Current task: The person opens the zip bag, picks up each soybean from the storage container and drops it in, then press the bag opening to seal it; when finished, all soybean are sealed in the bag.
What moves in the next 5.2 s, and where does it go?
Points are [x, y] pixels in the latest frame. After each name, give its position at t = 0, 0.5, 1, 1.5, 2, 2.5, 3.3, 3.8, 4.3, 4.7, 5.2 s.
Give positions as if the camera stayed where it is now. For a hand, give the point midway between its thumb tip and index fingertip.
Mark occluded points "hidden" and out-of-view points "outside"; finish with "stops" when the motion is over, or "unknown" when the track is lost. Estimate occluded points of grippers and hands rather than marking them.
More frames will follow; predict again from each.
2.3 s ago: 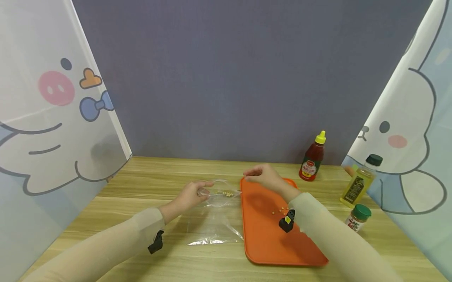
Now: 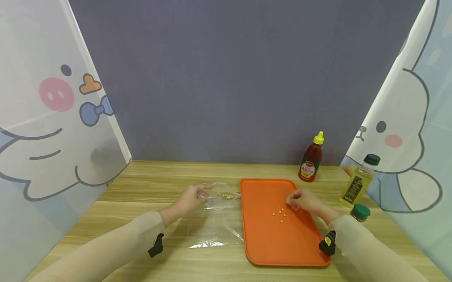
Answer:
small yellow soybean: [287, 203] [277, 186] [249, 178] [227, 180] [221, 184] hidden hidden hidden hidden hidden hidden
right hand: [290, 206] [277, 188] [249, 180] [226, 183] [219, 186] [229, 180] [266, 187] [279, 201] [283, 211] [284, 213] [282, 204]

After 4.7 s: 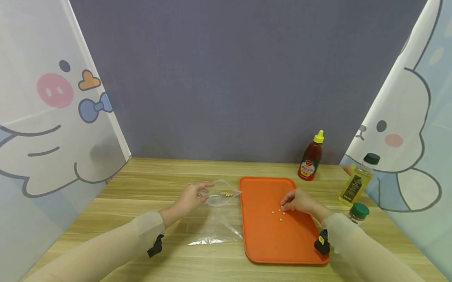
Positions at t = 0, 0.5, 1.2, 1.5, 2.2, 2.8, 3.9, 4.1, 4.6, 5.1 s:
small yellow soybean: [281, 208] [280, 200] [249, 185] [233, 185] [224, 185] hidden hidden hidden hidden hidden
small yellow soybean: [279, 210] [279, 210] [279, 210] [279, 210] [279, 210] [279, 210] [279, 210] [279, 210] [280, 204] [268, 187]
right hand: [283, 212] [282, 202] [249, 188] [232, 187] [221, 189] [255, 185] [280, 215] [281, 215] [281, 208] [268, 191]

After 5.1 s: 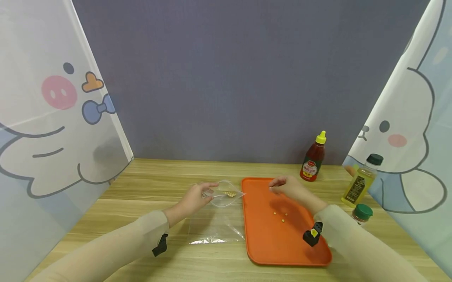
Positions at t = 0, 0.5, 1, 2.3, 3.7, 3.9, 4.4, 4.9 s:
small yellow soybean: [270, 188] [245, 181] [228, 182] hidden hidden hidden hidden hidden
small yellow soybean: [275, 213] [275, 213] [275, 213] [275, 213] [273, 209] [271, 201] [253, 184] [231, 181]
right hand: [270, 191] [244, 182] [226, 186] [265, 193] [274, 212] [272, 204] [253, 187] [229, 183]

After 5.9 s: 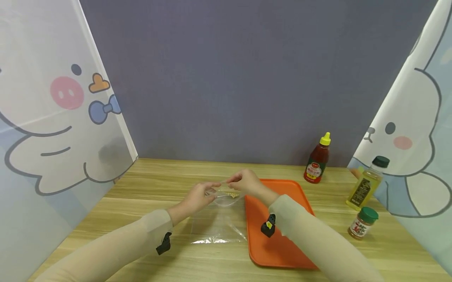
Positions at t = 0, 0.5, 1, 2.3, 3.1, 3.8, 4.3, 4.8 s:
small yellow soybean: [289, 216] [289, 216] [289, 216] [289, 216] [269, 193] [233, 183] [224, 188] hidden
right hand: [227, 187] [251, 187] [276, 190] [291, 221] [269, 196] [230, 186] [221, 192] [236, 186]

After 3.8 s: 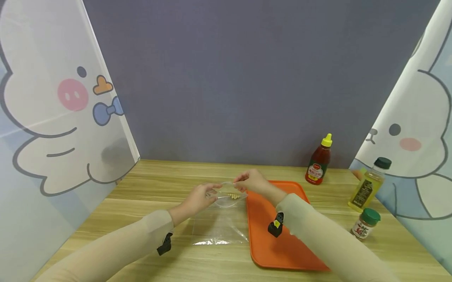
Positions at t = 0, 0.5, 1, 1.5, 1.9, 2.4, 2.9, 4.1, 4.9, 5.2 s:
small yellow soybean: [236, 184] [226, 188] hidden hidden hidden hidden hidden hidden hidden hidden
small yellow soybean: [288, 224] [288, 224] [288, 224] [288, 224] [288, 224] [288, 224] [286, 224] [278, 204] [243, 185] [230, 186]
right hand: [233, 187] [224, 192] [238, 187] [265, 189] [282, 212] [286, 230] [286, 229] [279, 207] [242, 188] [228, 189]

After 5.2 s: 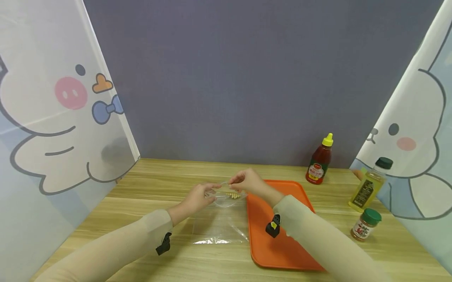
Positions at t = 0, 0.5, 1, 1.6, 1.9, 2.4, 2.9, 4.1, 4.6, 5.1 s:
left hand: [217, 195] [216, 196] [215, 195] [214, 195] [213, 194] [205, 184] [198, 182] [195, 176] [225, 177] [236, 185]
right hand: [229, 189] [228, 189] [242, 190] [245, 197] [244, 196] [242, 188] [242, 182] [238, 181] stops

